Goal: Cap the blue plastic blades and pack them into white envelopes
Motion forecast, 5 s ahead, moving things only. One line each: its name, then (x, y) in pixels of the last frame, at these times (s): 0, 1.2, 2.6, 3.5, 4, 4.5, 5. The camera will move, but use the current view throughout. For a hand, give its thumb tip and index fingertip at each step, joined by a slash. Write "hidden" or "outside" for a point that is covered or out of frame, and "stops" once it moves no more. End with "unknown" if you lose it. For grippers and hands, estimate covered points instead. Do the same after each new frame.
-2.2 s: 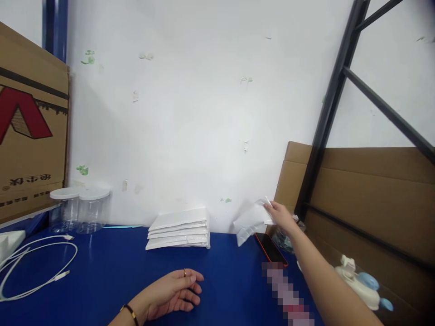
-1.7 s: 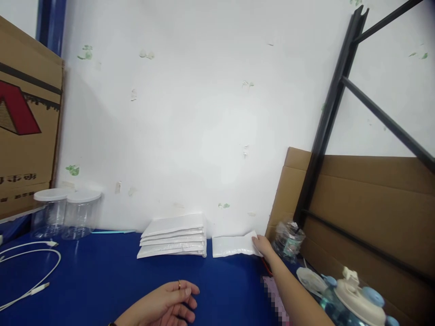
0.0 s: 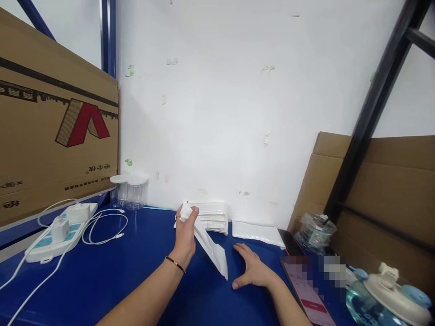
white padded envelope: (206, 243) (160, 198) (139, 241) stops
bunch of blue plastic blades: hidden (217, 257) (228, 268) stops
left hand: (196, 208)/(187, 203) (153, 173)/(145, 168) (217, 245)/(217, 246) (217, 250)/(215, 250) (219, 258)/(217, 252) (221, 258)/(218, 259) (220, 246)/(218, 247)
right hand: (236, 291)/(234, 246) (222, 267)/(220, 262) (229, 249)/(227, 255) (229, 246)/(235, 259) (236, 261)/(241, 259) (234, 261)/(236, 257) (236, 253)/(236, 256)

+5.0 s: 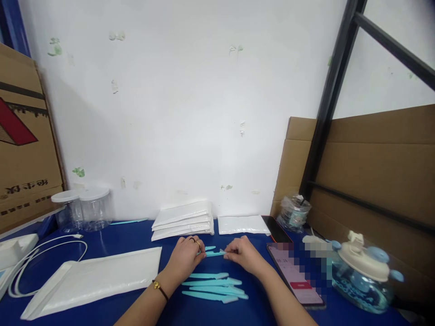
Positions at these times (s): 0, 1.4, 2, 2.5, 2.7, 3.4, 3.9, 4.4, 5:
blue plastic blade: (210, 297) (210, 297) (210, 297) (210, 297) (210, 297) (210, 297) (210, 297) (210, 297) (207, 260)
left hand: (205, 252)/(204, 253) (201, 260)/(198, 256) (196, 258)/(196, 257) (205, 266)/(203, 267) (198, 258)/(196, 255) (201, 264)/(198, 264) (211, 281)/(209, 283) (205, 276)/(204, 262) (203, 261)/(203, 261)
right hand: (224, 256)/(225, 259) (234, 277)/(236, 271) (235, 255)/(236, 257) (226, 269)/(229, 270) (232, 259)/(234, 260) (236, 267)/(236, 266) (240, 293)/(239, 286) (237, 258)/(238, 259) (234, 256)/(234, 261)

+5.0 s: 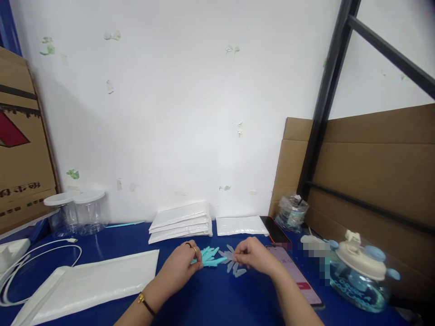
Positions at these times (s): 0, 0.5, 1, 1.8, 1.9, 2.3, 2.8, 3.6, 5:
blue plastic blade: (205, 264) (199, 260) (196, 260) (197, 260) (199, 259) (201, 290) (197, 289) stops
translucent blade cap: (230, 256) (228, 239) (229, 240) (219, 244) (217, 248) (224, 275) (215, 275) (215, 275) hidden
left hand: (201, 264)/(201, 265) (204, 252)/(199, 256) (201, 247)/(197, 256) (201, 247)/(199, 257) (203, 249)/(201, 260) (194, 271)/(192, 261) (190, 256)/(190, 259) (195, 251)/(191, 256) (191, 257)/(189, 261)
right hand: (233, 258)/(233, 263) (231, 241)/(229, 239) (233, 237)/(230, 238) (223, 246)/(223, 243) (221, 249)/(221, 245) (224, 276)/(225, 271) (243, 277)/(243, 273) (232, 249)/(233, 249) (230, 244)/(232, 244)

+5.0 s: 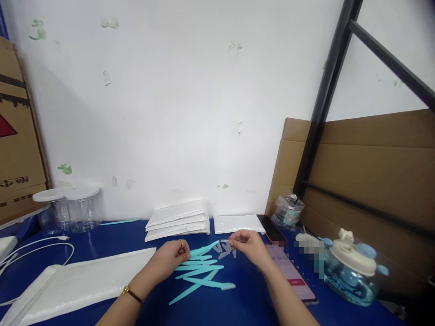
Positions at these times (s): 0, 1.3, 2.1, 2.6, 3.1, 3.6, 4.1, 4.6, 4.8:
left hand: (189, 255)/(186, 259) (193, 272)/(191, 270) (190, 262)/(188, 263) (188, 261)/(187, 262) (194, 278)/(193, 276) (186, 267)/(187, 268) (187, 261)/(187, 262) (191, 265)/(190, 267) (193, 272)/(193, 274)
right hand: (229, 242)/(230, 242) (232, 262)/(231, 265) (239, 255)/(237, 258) (230, 253)/(229, 257) (227, 268)/(226, 272) (228, 256)/(225, 259) (224, 254)/(224, 258) (220, 259)/(220, 263) (219, 263)/(219, 268)

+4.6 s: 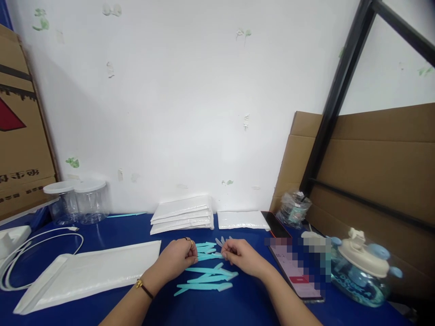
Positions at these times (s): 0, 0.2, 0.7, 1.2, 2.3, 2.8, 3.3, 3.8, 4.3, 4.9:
left hand: (195, 258)/(195, 261) (198, 265)/(197, 267) (191, 256)/(193, 257) (190, 253)/(190, 259) (195, 256)/(196, 262) (189, 251)/(189, 256) (186, 250)/(192, 251) (187, 250)/(193, 251) (195, 256)/(198, 254) (193, 246)/(189, 253)
right hand: (224, 254)/(224, 258) (223, 258)/(222, 262) (237, 243)/(228, 239) (240, 242)/(236, 241) (224, 258)/(224, 258) (235, 245)/(233, 247) (229, 246)/(226, 247) (229, 246)/(226, 248) (231, 246)/(225, 247) (232, 244)/(232, 243)

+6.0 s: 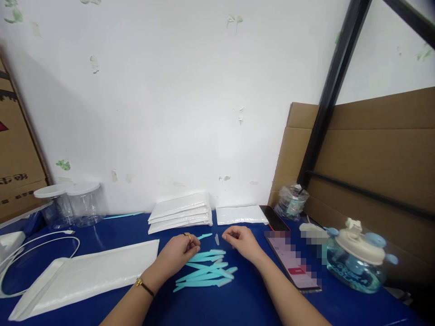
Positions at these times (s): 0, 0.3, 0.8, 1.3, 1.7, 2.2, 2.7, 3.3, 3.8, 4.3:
white padded envelope: (90, 273) (90, 273) (90, 273) (90, 273) (90, 273) (90, 273) (90, 273) (87, 289) (132, 264) (183, 230)
bunch of blue plastic blades: (205, 270) (205, 270) (205, 270) (214, 265) (217, 259) (216, 245) (195, 272) (246, 244) (246, 239) (251, 278)
left hand: (197, 247)/(197, 249) (186, 243)/(188, 242) (190, 245)/(190, 247) (210, 293)/(207, 239) (205, 277)/(208, 261) (206, 265)/(209, 252) (216, 279)/(207, 275) outside/(146, 246) (124, 222)/(123, 205) (169, 229)/(176, 223)
right hand: (222, 237)/(223, 240) (218, 239)/(220, 241) (220, 240)/(218, 243) (225, 230)/(220, 229) (223, 235)/(218, 236) (222, 225)/(213, 224) (195, 257)/(194, 227) (231, 239)/(234, 238) (236, 227)/(233, 241) (211, 287)/(207, 295)

